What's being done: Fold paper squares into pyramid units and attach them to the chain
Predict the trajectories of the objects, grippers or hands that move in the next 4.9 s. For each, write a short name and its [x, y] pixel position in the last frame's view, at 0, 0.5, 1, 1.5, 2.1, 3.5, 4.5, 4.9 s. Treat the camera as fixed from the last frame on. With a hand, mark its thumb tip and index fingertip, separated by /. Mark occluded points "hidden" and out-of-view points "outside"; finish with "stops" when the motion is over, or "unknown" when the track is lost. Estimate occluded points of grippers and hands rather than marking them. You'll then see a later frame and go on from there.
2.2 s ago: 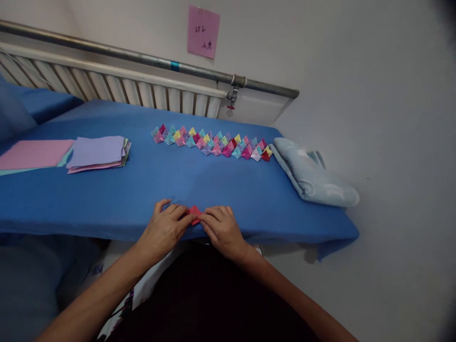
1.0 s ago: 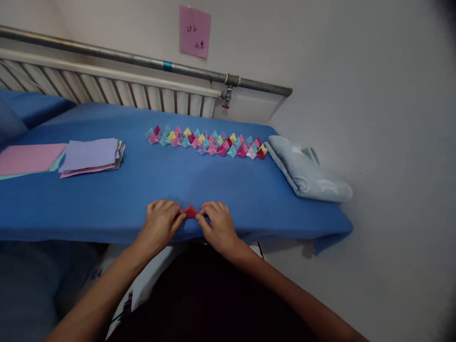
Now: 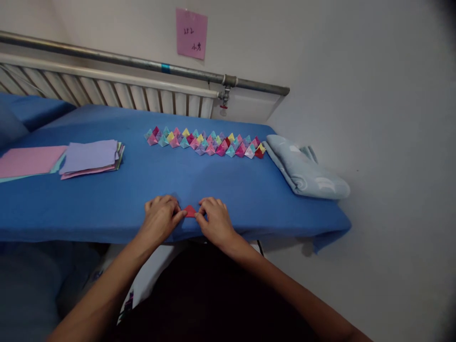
red folded origami paper: [190, 212] [189, 211] [190, 212] [190, 212] [190, 212] [188, 199] [194, 198] [194, 203]
left hand: [185, 210]/[178, 215] [180, 210]/[172, 213] [180, 222]/[195, 214] [170, 231]/[189, 216] [182, 218]/[186, 217] [185, 200]/[189, 198] [193, 202]/[194, 192] [192, 201]/[193, 196]
right hand: [199, 212]/[199, 216] [199, 213]/[201, 214] [199, 212]/[201, 213] [199, 213]/[201, 214] [200, 213]/[202, 214] [201, 205]/[198, 208] [200, 200]/[192, 198] [202, 201]/[191, 199]

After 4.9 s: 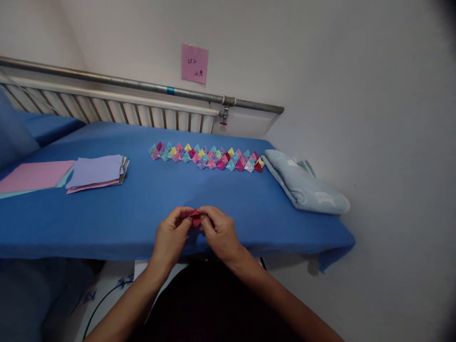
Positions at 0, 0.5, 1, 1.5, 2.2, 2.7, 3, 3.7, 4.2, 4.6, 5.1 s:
red folded origami paper: [196, 219] [193, 217] [193, 219] [197, 225] [197, 235] [197, 235] [199, 234] [200, 229] stops
left hand: [194, 217]/[195, 211] [196, 219]/[190, 211] [197, 226]/[190, 213] [198, 233]/[199, 230] [200, 238]/[199, 245] [201, 237]/[197, 244] [194, 231]/[194, 232] [192, 234]/[201, 231] [195, 235]/[201, 230] stops
right hand: [204, 216]/[193, 214] [204, 222]/[193, 218] [198, 222]/[197, 222] [199, 226]/[198, 226] [198, 228]/[199, 235] [198, 225]/[199, 231] [197, 224]/[198, 229] [206, 225]/[202, 228] [204, 235]/[197, 229] [202, 234]/[198, 231] [203, 234]/[201, 232]

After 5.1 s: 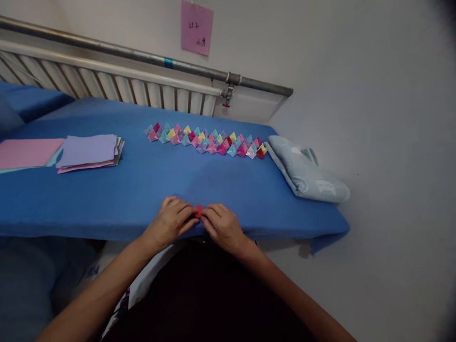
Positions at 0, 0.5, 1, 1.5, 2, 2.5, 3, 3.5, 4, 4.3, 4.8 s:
left hand: [197, 218]/[198, 214] [196, 215]/[196, 214] [195, 214]/[197, 213] [195, 215]/[197, 213] [196, 214]/[197, 213] [196, 212]/[197, 213] [196, 209]/[191, 215] [195, 205]/[192, 212] [196, 206]/[187, 211] [196, 206]/[187, 210] [194, 211]/[183, 213]

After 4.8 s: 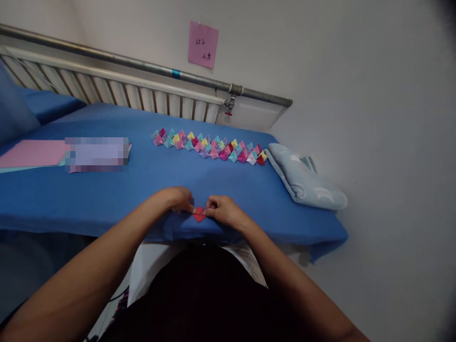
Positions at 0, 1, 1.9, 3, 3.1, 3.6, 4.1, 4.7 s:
left hand: [196, 211]/[185, 213] [192, 214]/[193, 212] [198, 210]/[198, 211] [195, 212]/[198, 215] [196, 217]/[199, 218] [197, 220]/[201, 218] [197, 215]/[196, 216] [196, 210]/[192, 217]
right hand: [204, 212]/[207, 212] [211, 208]/[212, 208] [205, 212]/[202, 215] [202, 216]/[198, 215] [203, 222]/[198, 214] [206, 220]/[201, 219] [206, 214]/[205, 217] [206, 211]/[208, 216]

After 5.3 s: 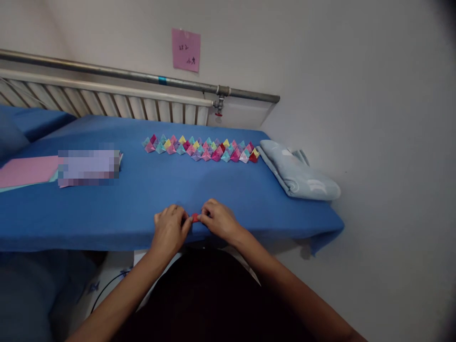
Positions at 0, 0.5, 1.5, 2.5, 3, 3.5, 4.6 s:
red folded origami paper: [196, 219] [196, 217] [194, 218] [193, 218] [193, 216] [193, 220] [194, 176]
left hand: [191, 215]/[188, 218] [186, 228]/[196, 218] [184, 233]/[196, 218] [186, 229]/[191, 220] [185, 231]/[192, 222] [184, 232]/[192, 222] [186, 171]/[190, 172]
right hand: [199, 213]/[203, 218] [202, 217]/[202, 217] [197, 213]/[195, 215] [195, 218]/[194, 215] [196, 218]/[195, 215] [198, 217]/[200, 214] [200, 178]/[197, 178]

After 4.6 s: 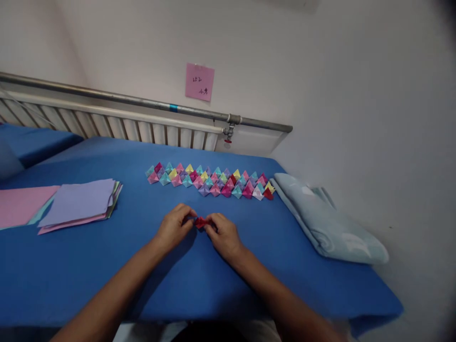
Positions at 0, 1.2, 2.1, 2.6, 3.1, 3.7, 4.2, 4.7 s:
red folded origami paper: [200, 223] [200, 213] stops
left hand: [192, 218]/[196, 218] [200, 214]/[202, 211] [196, 211]/[199, 213] [194, 210]/[196, 210] [200, 209]/[202, 211] [199, 207]/[201, 212] [192, 204]/[192, 209] [196, 213]/[199, 209]
right hand: [207, 226]/[203, 225] [205, 214]/[202, 216] [207, 212]/[204, 215] stops

